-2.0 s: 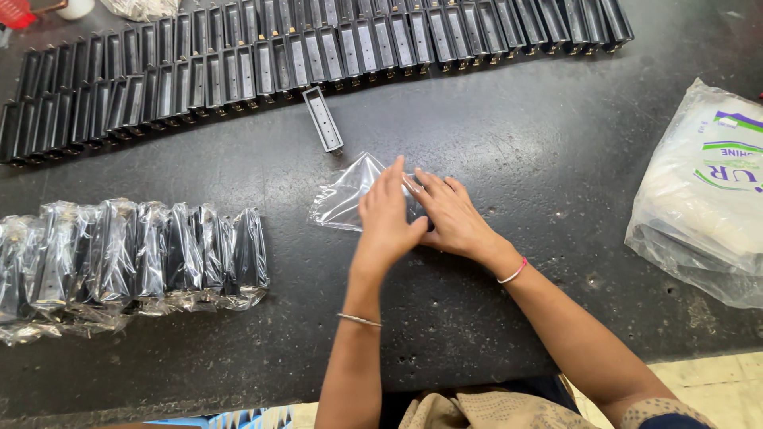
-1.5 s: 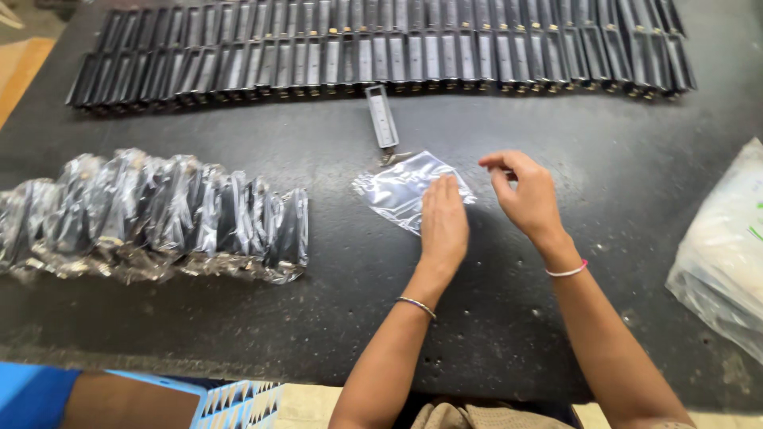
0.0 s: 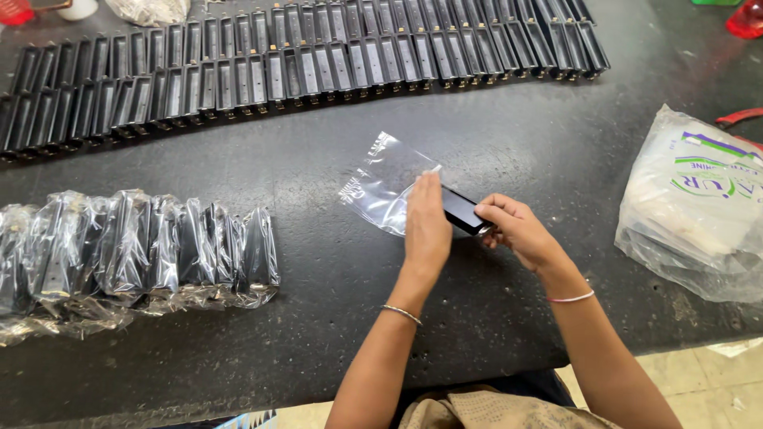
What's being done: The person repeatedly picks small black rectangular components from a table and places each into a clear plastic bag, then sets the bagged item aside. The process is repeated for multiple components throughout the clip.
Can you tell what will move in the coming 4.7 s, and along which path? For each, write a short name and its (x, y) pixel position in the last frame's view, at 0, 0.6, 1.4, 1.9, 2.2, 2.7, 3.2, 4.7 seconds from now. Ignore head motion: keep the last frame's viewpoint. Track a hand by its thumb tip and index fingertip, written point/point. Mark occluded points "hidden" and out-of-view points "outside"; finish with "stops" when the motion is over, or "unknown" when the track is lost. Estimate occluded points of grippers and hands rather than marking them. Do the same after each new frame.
black rectangular component: (460, 211) (429, 197) (412, 185) (410, 200) (428, 224) (431, 237) (430, 239) (432, 203)
small clear plastic bag: (391, 185) (414, 187) (427, 193) (410, 188) (428, 217) (427, 236) (428, 237) (432, 197)
left hand: (431, 208)/(431, 172) (462, 205)/(462, 173) (380, 172)/(382, 154) (393, 199)/(412, 180) (424, 210)/(423, 206) (424, 208)/(378, 198) (415, 200)/(397, 204) (423, 219)/(389, 177)
right hand: (480, 209)/(480, 218) (459, 212)/(450, 203) (465, 202)/(448, 205) (419, 210)/(422, 206) (447, 222)/(438, 212) (478, 181)/(474, 170) (464, 197)/(461, 195) (449, 193)/(436, 189)

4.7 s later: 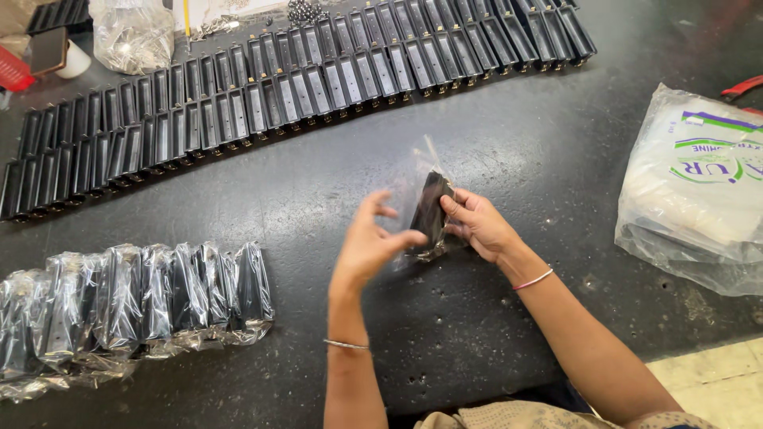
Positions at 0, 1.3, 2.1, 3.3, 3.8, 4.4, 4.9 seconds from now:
black rectangular component: (429, 211) (379, 232) (409, 232) (415, 219) (413, 225) (410, 232) (439, 229)
small clear plastic bag: (429, 205) (371, 221) (407, 225) (419, 216) (415, 222) (409, 229) (442, 222)
left hand: (418, 231)/(382, 192) (383, 199)/(379, 181) (410, 208)/(400, 191) (418, 218)/(413, 196) unknown
right hand: (445, 199)/(432, 196) (385, 226)/(374, 213) (429, 203)/(427, 191) (429, 206)/(419, 188) unknown

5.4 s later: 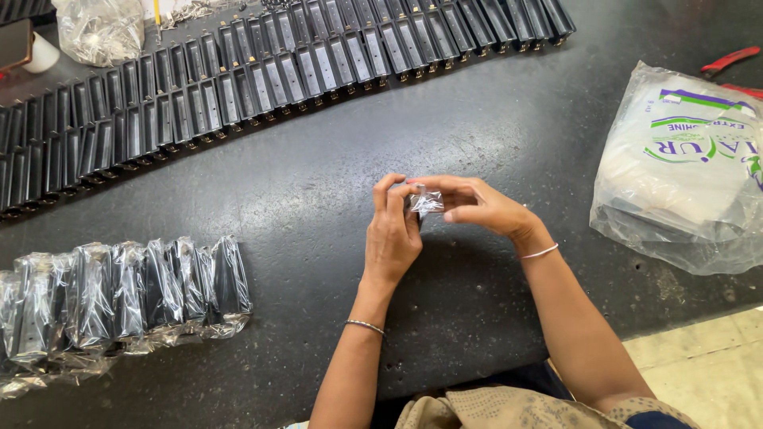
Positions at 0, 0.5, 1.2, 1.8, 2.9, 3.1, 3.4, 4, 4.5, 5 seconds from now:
black rectangular component: (417, 212) (423, 211) (426, 213) (427, 214) (420, 212) (420, 212) (424, 205) (246, 248) (227, 257) (231, 265)
small clear plastic bag: (423, 205) (423, 204) (425, 207) (427, 208) (421, 206) (421, 206) (424, 201) (245, 236) (227, 252) (231, 263)
left hand: (413, 207)/(412, 187) (420, 207)/(417, 190) (423, 206)/(415, 189) (427, 207)/(420, 191) (420, 204)/(420, 189) (418, 203)/(418, 185) (424, 194)/(420, 172) (257, 185)/(245, 179) (232, 199)/(231, 199) (260, 193)/(243, 174)
right hand: (448, 218)/(418, 184) (431, 198)/(417, 186) (428, 193)/(417, 189) (439, 196)/(424, 184) (431, 205)/(416, 189) (429, 202)/(416, 184) (439, 187)/(428, 173) (419, 179)/(406, 168) (419, 170)/(408, 165) (423, 154)/(414, 153)

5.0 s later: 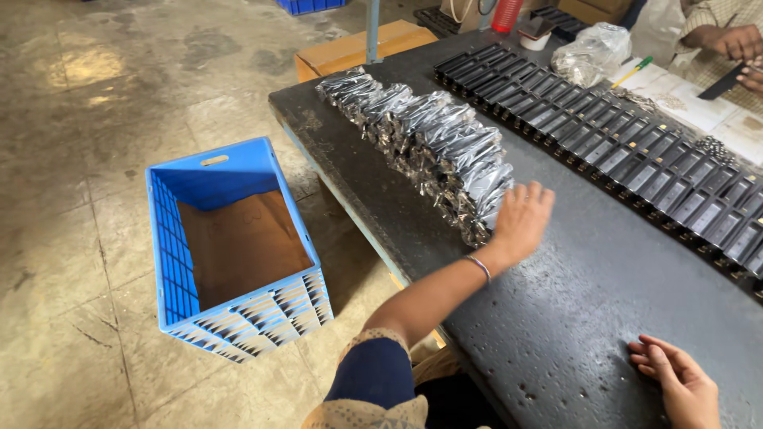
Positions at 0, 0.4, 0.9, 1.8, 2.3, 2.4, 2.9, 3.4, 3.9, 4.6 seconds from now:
small clear plastic bag: hidden hidden hidden hidden hidden hidden hidden outside (598, 424) (587, 406)
left hand: (532, 214)/(544, 195) (662, 315)/(678, 297) (611, 328)/(625, 326) (591, 306)/(604, 306) outside outside outside outside (649, 311)/(651, 353) (647, 349)/(635, 355)
right hand: (655, 346)/(644, 336) (718, 374)/(704, 371) outside outside outside outside outside outside (670, 388)/(659, 381) (665, 370)/(651, 382)

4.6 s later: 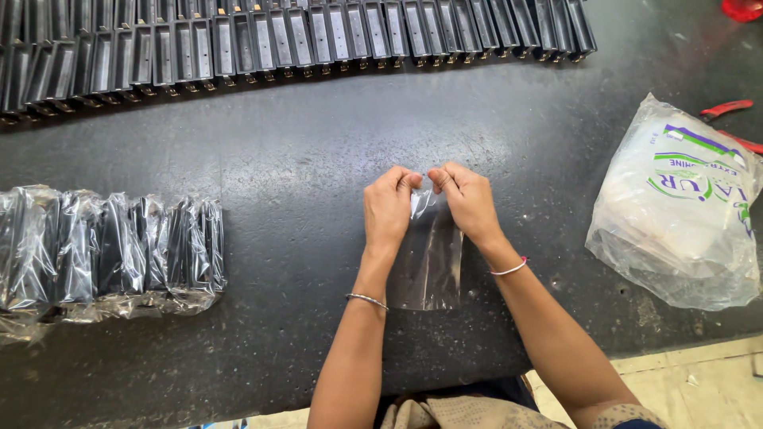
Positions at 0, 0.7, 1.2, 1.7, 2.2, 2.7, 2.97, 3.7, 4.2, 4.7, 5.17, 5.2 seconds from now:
small clear plastic bag: (426, 248) (428, 250) (426, 246) (464, 196) (482, 141) (405, 168) (349, 164) (320, 141) (326, 143) (323, 150) (348, 154) (351, 155)
black rectangular component: hidden hidden hidden hidden hidden hidden (415, 30) (395, 29) (408, 68) (454, 184) (466, 200) (462, 200)
black rectangular component: hidden hidden hidden hidden hidden hidden (433, 29) (415, 24) (427, 62) (474, 160) stops
left hand: (413, 171)/(413, 181) (383, 158)/(391, 172) (376, 155)/(385, 176) (472, 209)/(474, 224) (500, 228)/(461, 177) (458, 189)/(447, 168) (394, 169)/(390, 151) (342, 159)/(346, 140) (347, 156)/(342, 134) (356, 169)/(355, 137) (387, 175)/(399, 141) (389, 176)/(402, 141)
right hand: (433, 172)/(436, 185) (461, 168)/(445, 181) (448, 186)/(435, 198) (494, 198)/(483, 180) (531, 135)/(478, 107) (433, 151)/(399, 141) (396, 154)/(371, 137) (389, 65)/(393, 36) (414, 108)/(420, 87) (462, 224)/(471, 215) (514, 214)/(508, 215) (511, 213)/(505, 215)

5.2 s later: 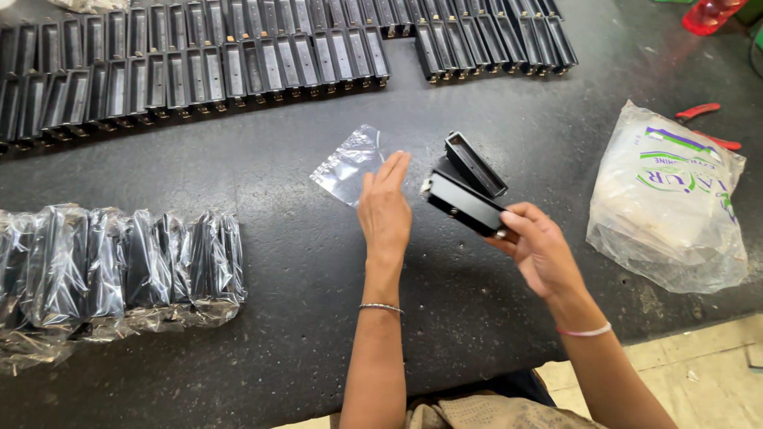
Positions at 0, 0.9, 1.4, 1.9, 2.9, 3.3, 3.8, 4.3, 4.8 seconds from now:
small clear plastic bag: (356, 168) (403, 183) (381, 182) (374, 181) stops
black rectangular component: (467, 204) (408, 187) (396, 179) (388, 178) stops
small clear plastic bag: hidden hidden hidden hidden (604, 251) (471, 266) (450, 294) (435, 266) (416, 266)
left hand: (392, 187)/(404, 153) (441, 220)/(454, 175) (431, 220)/(447, 169) (459, 239)/(472, 214) (466, 228)/(469, 210) (480, 256)/(473, 225) (467, 247)/(463, 236) (434, 196)/(426, 189) (443, 215)/(436, 224)
right hand: (511, 216)/(506, 219) (445, 205)/(445, 203) (435, 240)/(425, 216) (611, 260)/(627, 245) (582, 272)/(585, 266) (455, 313)/(447, 305) (474, 234)/(474, 225) (457, 222)/(466, 228) (448, 233)/(454, 234)

